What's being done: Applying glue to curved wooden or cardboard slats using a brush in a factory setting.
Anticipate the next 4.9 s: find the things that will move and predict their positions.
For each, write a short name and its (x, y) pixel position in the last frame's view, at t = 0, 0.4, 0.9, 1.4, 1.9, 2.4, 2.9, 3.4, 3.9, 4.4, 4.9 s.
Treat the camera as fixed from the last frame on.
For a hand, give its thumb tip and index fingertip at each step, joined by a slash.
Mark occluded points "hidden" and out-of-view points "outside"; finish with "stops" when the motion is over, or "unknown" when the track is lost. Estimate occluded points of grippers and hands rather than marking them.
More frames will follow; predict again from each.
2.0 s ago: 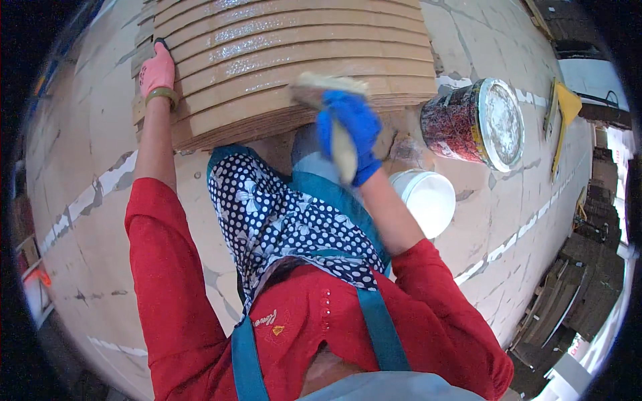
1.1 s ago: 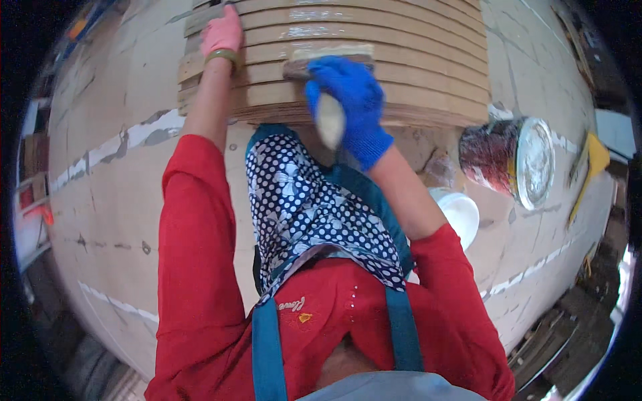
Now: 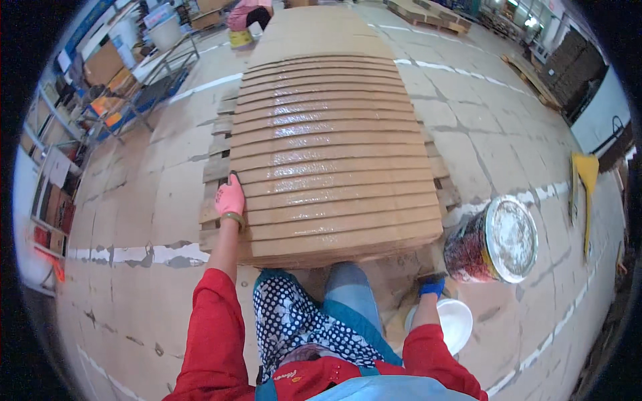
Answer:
left hand: (233, 173)/(228, 187) (238, 167)/(236, 183) (234, 173)/(231, 188) (233, 175)/(228, 184) (248, 171)/(240, 176) stops
right hand: (439, 271)/(433, 265) (468, 207)/(467, 202) (437, 195)/(442, 189) (438, 196)/(441, 189) (446, 200)/(453, 187) (453, 201)/(450, 186) (446, 204)/(446, 190) (447, 202)/(446, 189) (447, 205)/(447, 190) (440, 197)/(444, 199) (445, 205)/(444, 188)

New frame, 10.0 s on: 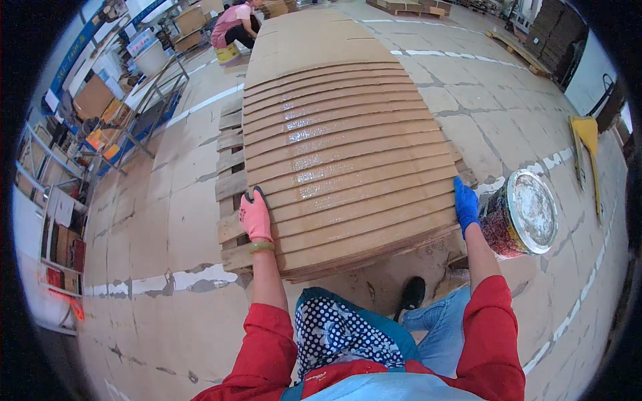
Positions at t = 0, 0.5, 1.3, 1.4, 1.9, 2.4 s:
right hand: (461, 192)/(457, 178) (461, 192)/(457, 179) (460, 193)/(456, 179) (460, 193)/(457, 178) (461, 192)/(458, 178) (467, 203)/(471, 192)

